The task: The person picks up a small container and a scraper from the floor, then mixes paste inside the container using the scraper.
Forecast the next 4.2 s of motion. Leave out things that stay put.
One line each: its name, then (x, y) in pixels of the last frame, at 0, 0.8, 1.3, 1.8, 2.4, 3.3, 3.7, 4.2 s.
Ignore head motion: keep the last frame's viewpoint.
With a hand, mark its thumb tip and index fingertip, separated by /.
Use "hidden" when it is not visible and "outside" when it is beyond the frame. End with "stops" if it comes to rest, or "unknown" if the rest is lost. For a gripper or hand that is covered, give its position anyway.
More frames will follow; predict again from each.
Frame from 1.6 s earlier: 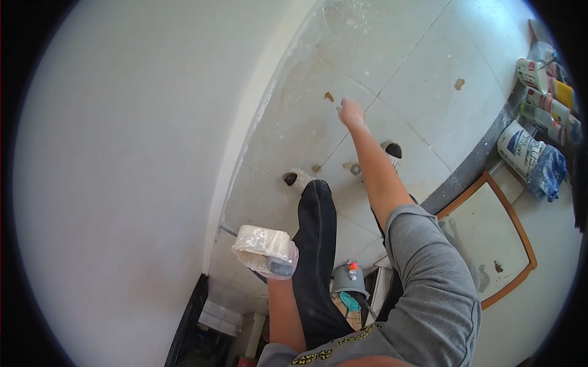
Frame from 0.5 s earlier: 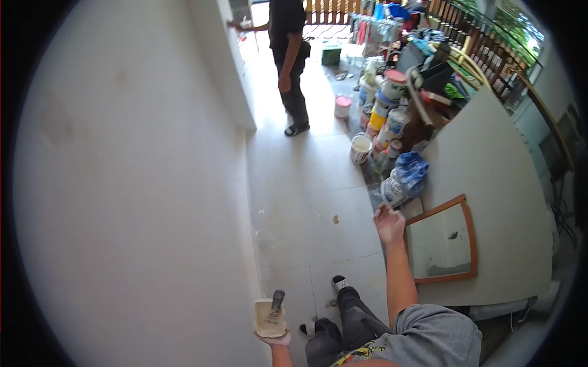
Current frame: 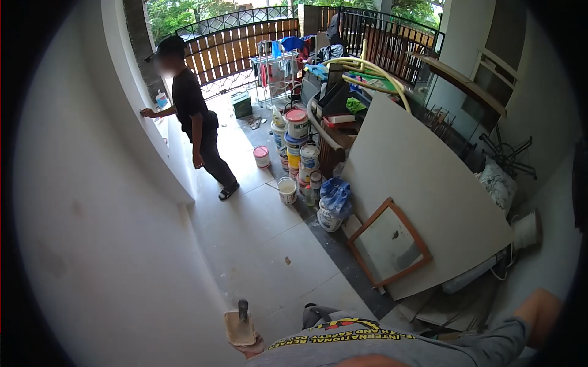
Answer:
small plastic paste container: (241, 329) (255, 361) outside outside outside outside outside outside
scraper with dark handle: (243, 317) (253, 349) outside outside outside outside outside outside
left hand: (229, 336)/(241, 325) outside/(257, 358) outside outside outside outside outside outside
right hand: (528, 55)/(522, 47) (391, 241)/(395, 237) outside outside outside outside outside outside

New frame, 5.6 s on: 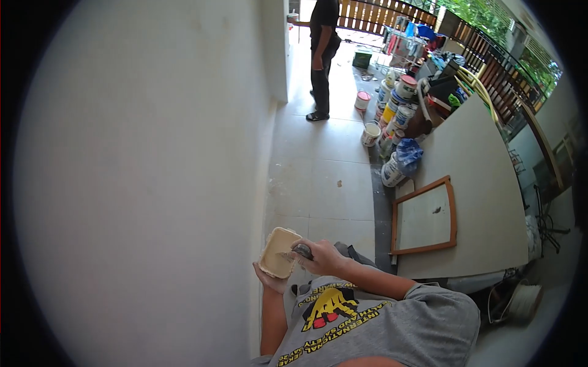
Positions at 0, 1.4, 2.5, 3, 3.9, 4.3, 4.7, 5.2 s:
small plastic paste container: (280, 253) (298, 165) (272, 249) (270, 233) (253, 285) (250, 285) (248, 284) (235, 282)
scraper with dark handle: (296, 251) (317, 151) (291, 232) (284, 212) (240, 268) (241, 266) (245, 264) (251, 280)
left hand: (251, 261)/(270, 245) (276, 163)/(295, 156) (249, 256)/(263, 243) (248, 242)/(260, 228) (246, 310)/(238, 288) (242, 312)/(235, 288) (238, 308)/(233, 284) (235, 302)/(230, 281)
right hand: (294, 257)/(295, 248) (309, 153)/(313, 151) (283, 235)/(287, 231) (279, 209)/(282, 209) (234, 274)/(238, 268) (235, 269)/(240, 264) (238, 266)/(244, 265) (246, 278)/(250, 276)

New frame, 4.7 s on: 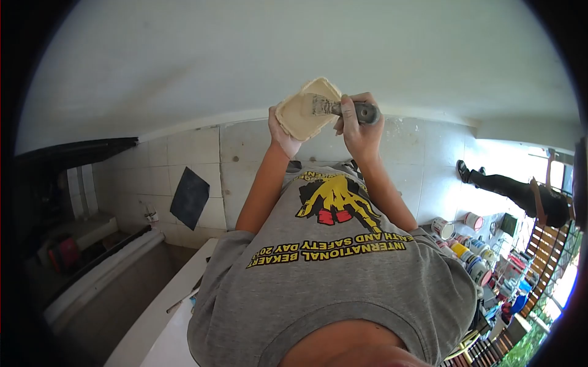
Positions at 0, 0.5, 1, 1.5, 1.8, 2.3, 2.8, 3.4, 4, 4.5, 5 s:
small plastic paste container: (310, 109) (309, 94) (305, 90) (298, 79) (301, 78) (303, 81) (302, 82) (300, 84) stops
scraper with dark handle: (343, 108) (322, 116) (316, 101) (305, 87) (303, 86) (305, 93) (306, 95) (301, 95) (302, 94) (296, 97) (294, 102)
left hand: (277, 100)/(305, 92) (283, 95)/(309, 88) (280, 88)/(306, 83) (272, 79)/(296, 71) (276, 80)/(299, 72) (276, 81)/(299, 75) (275, 82)/(299, 77) stops
right hand: (339, 99)/(341, 106) (325, 110)/(327, 115) (317, 94)/(321, 100) (300, 77)/(304, 84) (304, 77)/(308, 84) (301, 84)/(305, 92) (312, 88)/(312, 95) (306, 87)/(306, 94) (307, 86)/(307, 92) (300, 89)/(302, 95) (294, 92)/(297, 99)

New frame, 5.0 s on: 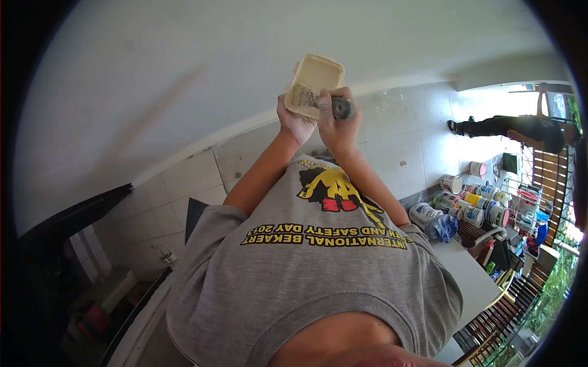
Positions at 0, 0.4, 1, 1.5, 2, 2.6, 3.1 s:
small plastic paste container: (314, 86) (316, 92) (313, 102) (313, 102) (312, 106) (310, 106) (310, 100)
scraper with dark handle: (324, 103) (338, 103) (317, 109) (315, 103) (315, 100) (310, 99) (316, 94)
left hand: (286, 89)/(309, 79) (284, 79)/(312, 76) (290, 83)/(313, 86) (290, 86)/(315, 89) (290, 89)/(311, 92) (287, 89)/(309, 93) (287, 83)/(309, 87)
right hand: (323, 93)/(326, 99) (342, 94)/(344, 100) (316, 101)/(322, 105) (311, 95)/(319, 99) (311, 89)/(318, 95) (303, 90)/(310, 94) (311, 81)/(316, 89)

